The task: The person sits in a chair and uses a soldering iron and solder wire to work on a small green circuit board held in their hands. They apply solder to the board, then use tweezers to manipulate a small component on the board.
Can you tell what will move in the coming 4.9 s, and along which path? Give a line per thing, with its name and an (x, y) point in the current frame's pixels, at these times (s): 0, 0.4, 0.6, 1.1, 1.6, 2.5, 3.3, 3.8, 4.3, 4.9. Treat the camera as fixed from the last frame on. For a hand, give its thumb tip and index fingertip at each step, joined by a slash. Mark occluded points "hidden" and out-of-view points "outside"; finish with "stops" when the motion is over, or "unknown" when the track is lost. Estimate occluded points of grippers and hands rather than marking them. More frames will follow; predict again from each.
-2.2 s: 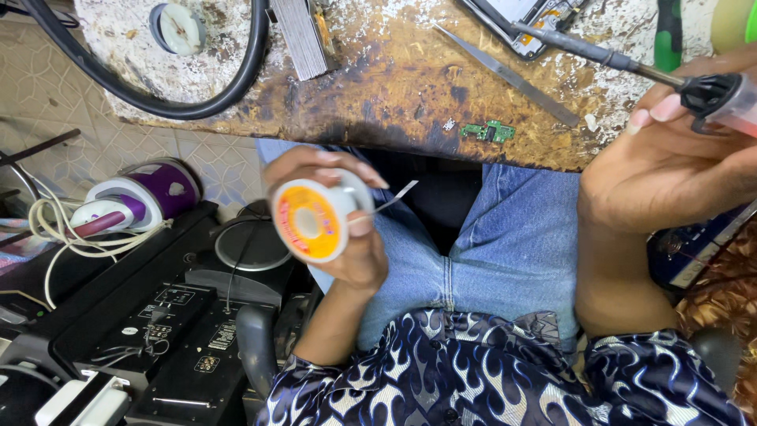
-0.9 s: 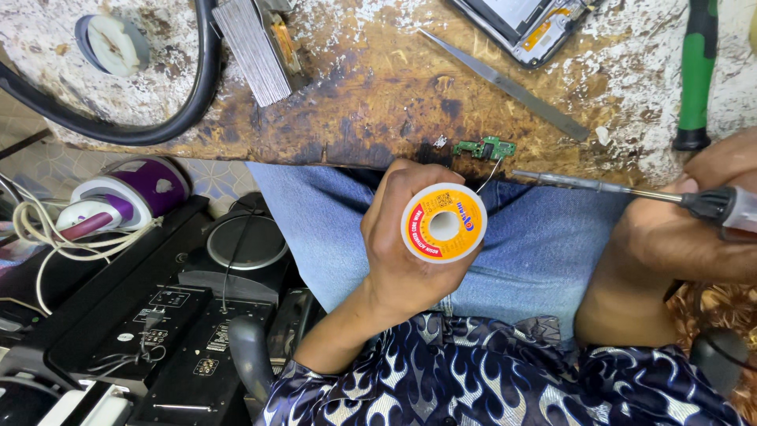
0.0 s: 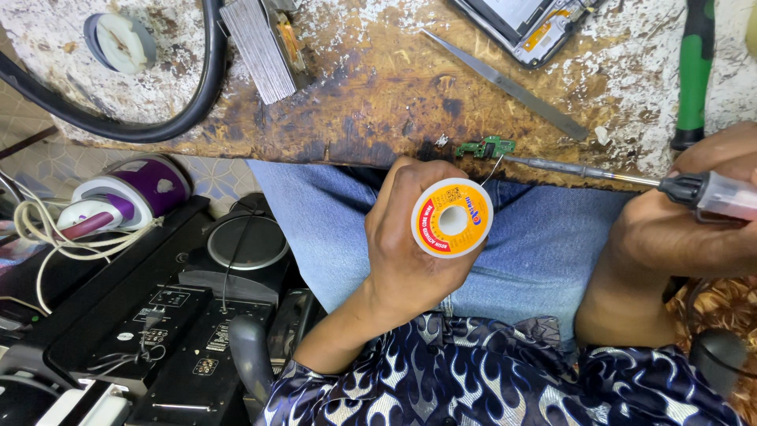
solder wire spool with orange label: (452, 219) (453, 218) (453, 218) (452, 218) (454, 218) (431, 233) (266, 161) (257, 162) stops
soldering iron: (691, 189) (689, 190) (687, 190) (688, 192) (685, 189) (694, 197) (702, 214) (705, 220) (711, 227) (715, 225)
metal tweezers: (507, 85) (507, 85) (507, 85) (507, 85) (507, 85) (507, 85) (507, 85) (507, 85) (507, 85) (530, 110)
left hand: (478, 211)/(457, 182) (478, 213)/(457, 180) (480, 214)/(456, 181) (481, 213)/(457, 178) (483, 212)/(458, 179) (472, 231)/(448, 198) (322, 135)/(223, 103) (385, 223)/(357, 213) (533, 119)/(517, 124) (537, 122)/(530, 114)
right hand: outside/(703, 203) outside/(714, 202) outside/(723, 193) outside/(706, 201) outside/(711, 199) outside/(738, 200) outside outside outside outside

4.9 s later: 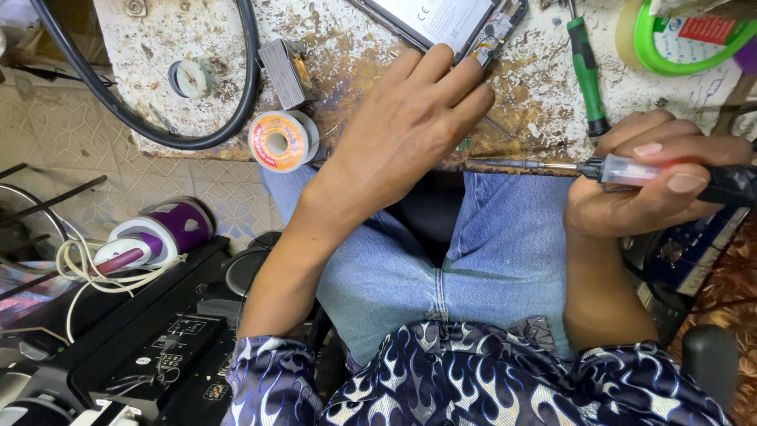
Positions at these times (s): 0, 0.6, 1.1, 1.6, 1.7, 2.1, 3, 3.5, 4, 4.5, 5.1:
solder wire spool with orange label: (282, 141) (282, 141) (282, 141) (282, 141) (282, 141) (282, 141) (287, 139) (330, 152) (336, 140) stops
soldering iron: (602, 169) (600, 171) (599, 171) (598, 172) (598, 171) (598, 173) (582, 175) (548, 78) (558, 66) (550, 63) (575, 54)
metal tweezers: (485, 118) (478, 107) (457, 48) (322, 140) (325, 145) (327, 169) (319, 171) (316, 172) (332, 165) (339, 163) (338, 162)
left hand: (476, 114)/(470, 108) (463, 98)/(461, 95) (412, 72)/(439, 42) (327, 150)/(325, 134) (331, 154)/(328, 136) (340, 164)/(331, 151) (319, 153)/(233, 136) (339, 162)/(296, 138) (339, 159)/(299, 129) stops
right hand: (685, 164)/(659, 156) (687, 169)/(658, 155) (682, 166)/(654, 162) (689, 172)/(652, 164) (690, 172)/(651, 162) (684, 174)/(648, 163) (655, 192)/(622, 168) (614, 65)/(573, 76) (616, 51)/(606, 52) (593, 49)/(577, 75) (627, 54)/(610, 59)

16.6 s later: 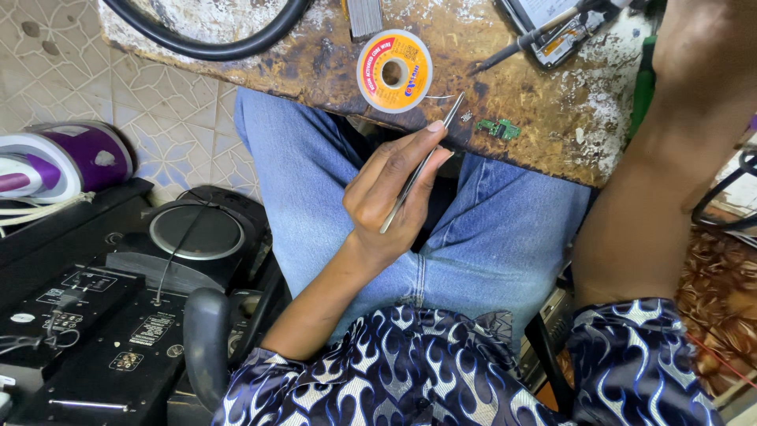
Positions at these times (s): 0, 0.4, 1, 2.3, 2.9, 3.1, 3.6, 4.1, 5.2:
soldering iron: hidden (601, 37) (636, 154) (602, 159) (603, 158) (608, 155) (619, 214) (550, 216) (676, 192)
metal tweezers: (421, 164) (416, 170) (419, 167) (425, 166) (425, 166) (425, 168) (412, 178) (407, 176) (451, 165)
left hand: (444, 158)/(435, 133) (438, 164)/(434, 141) (437, 160)/(439, 135) (444, 161)/(444, 139) (445, 162)/(444, 140) (445, 163)/(445, 142) (429, 171)/(430, 149) (424, 169)/(424, 147) (474, 159)/(481, 138)

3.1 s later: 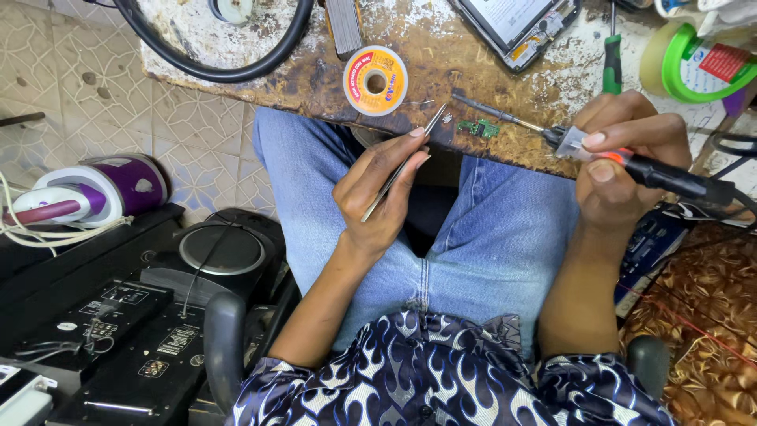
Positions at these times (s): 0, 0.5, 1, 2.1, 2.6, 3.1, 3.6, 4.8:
soldering iron: (568, 142) (591, 198) (526, 204) (646, 176) (648, 173) (645, 173) (642, 171) (535, 82)
metal tweezers: (403, 163) (391, 172) (386, 170) (423, 157) (424, 147) (427, 151) (426, 151) (429, 169)
left hand: (421, 159)/(418, 139) (407, 165)/(405, 145) (401, 164)/(399, 143) (444, 151)/(447, 132) (445, 140)/(445, 120) (449, 143)/(455, 123) (444, 144)/(457, 124) (439, 163)/(464, 144)
right hand: (595, 157)/(600, 143) (628, 206)/(631, 196) (545, 206)/(538, 196) (705, 184)/(683, 181) (710, 177)/(687, 173) (704, 178)/(681, 176) (701, 180)/(687, 177) (513, 134)/(507, 138)

